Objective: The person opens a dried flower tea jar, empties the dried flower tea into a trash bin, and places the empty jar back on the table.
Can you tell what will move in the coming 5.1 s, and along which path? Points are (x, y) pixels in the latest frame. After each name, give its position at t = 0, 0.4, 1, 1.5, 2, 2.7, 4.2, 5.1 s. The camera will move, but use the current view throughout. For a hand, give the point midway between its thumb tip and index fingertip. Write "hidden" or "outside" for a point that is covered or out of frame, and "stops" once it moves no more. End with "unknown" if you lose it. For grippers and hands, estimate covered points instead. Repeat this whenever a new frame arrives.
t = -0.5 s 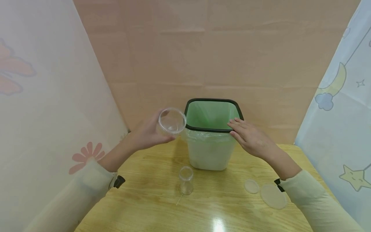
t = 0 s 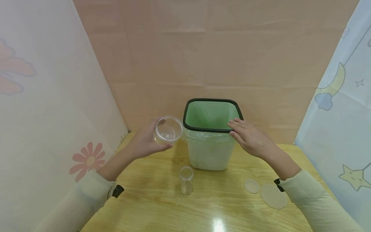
wide clear plastic tea jar: (168, 131) (166, 136) (163, 142) (162, 147) (162, 154) (163, 164) (169, 178) hidden
left hand: (171, 133) (170, 136) (167, 143) (165, 148) (164, 155) (165, 166) (170, 181) unknown

